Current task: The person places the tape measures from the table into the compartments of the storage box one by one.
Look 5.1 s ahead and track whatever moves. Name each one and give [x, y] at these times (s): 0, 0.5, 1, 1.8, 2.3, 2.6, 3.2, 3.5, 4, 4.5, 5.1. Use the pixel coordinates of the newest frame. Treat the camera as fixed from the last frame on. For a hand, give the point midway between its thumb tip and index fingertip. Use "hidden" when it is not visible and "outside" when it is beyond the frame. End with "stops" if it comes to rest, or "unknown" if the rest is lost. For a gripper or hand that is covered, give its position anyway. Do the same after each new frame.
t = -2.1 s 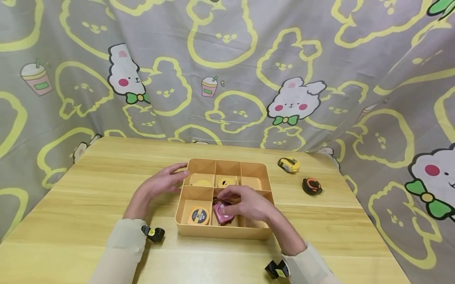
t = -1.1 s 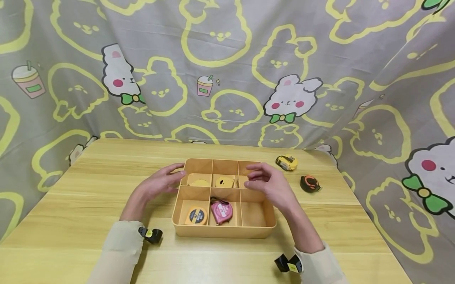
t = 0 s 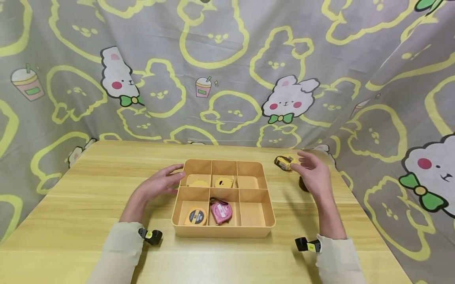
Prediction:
black and orange tape measure: [304, 184] [304, 184] [304, 184] [308, 182] [308, 182] [308, 182] [308, 182] [303, 181] [300, 178] [289, 169] [278, 162]
right hand: [296, 158] [310, 161] [313, 168] [310, 180] [309, 181] [309, 182] [308, 182] [303, 181] [300, 179] [290, 169] [277, 164]

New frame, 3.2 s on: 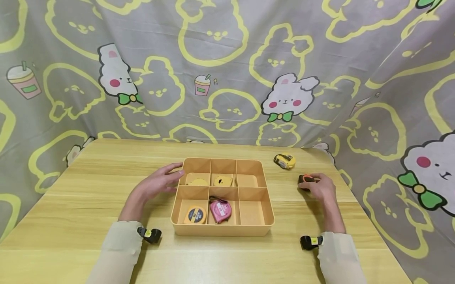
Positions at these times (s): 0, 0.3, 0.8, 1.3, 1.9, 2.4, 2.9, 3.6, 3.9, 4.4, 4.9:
black and orange tape measure: [307, 181] [302, 180] [299, 177] [289, 168] [278, 160] [265, 160] [256, 162] [248, 167] [246, 169] [246, 172] [247, 173]
right hand: [307, 181] [303, 180] [299, 177] [289, 167] [276, 162] [264, 161] [255, 163] [246, 169] [244, 172] [245, 173] [245, 176]

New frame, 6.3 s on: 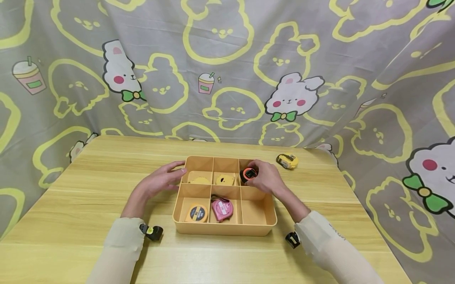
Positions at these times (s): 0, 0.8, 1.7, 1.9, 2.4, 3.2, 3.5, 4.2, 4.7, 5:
right hand: [248, 176] [247, 177] [247, 177] [247, 177] [247, 178] [247, 179] [247, 179] [251, 171] [257, 163] [261, 161]

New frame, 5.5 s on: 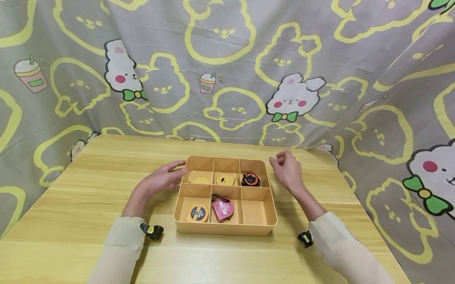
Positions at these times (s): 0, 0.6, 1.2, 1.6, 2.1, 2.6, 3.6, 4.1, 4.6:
yellow tape measure with black strap: [288, 161] [288, 161] [288, 161] [286, 162] [287, 162] [287, 161] [287, 163] [287, 167] [286, 170]
right hand: [276, 157] [286, 156] [293, 152] [292, 152] [294, 155] [294, 159] [294, 162] [293, 165] [292, 170]

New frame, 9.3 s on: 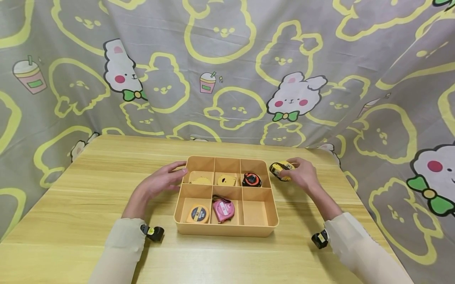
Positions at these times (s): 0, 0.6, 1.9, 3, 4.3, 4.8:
yellow tape measure with black strap: [282, 170] [281, 169] [277, 171] [264, 180] [260, 193] [259, 198]
right hand: [284, 167] [284, 166] [280, 169] [265, 178] [260, 193] [259, 200]

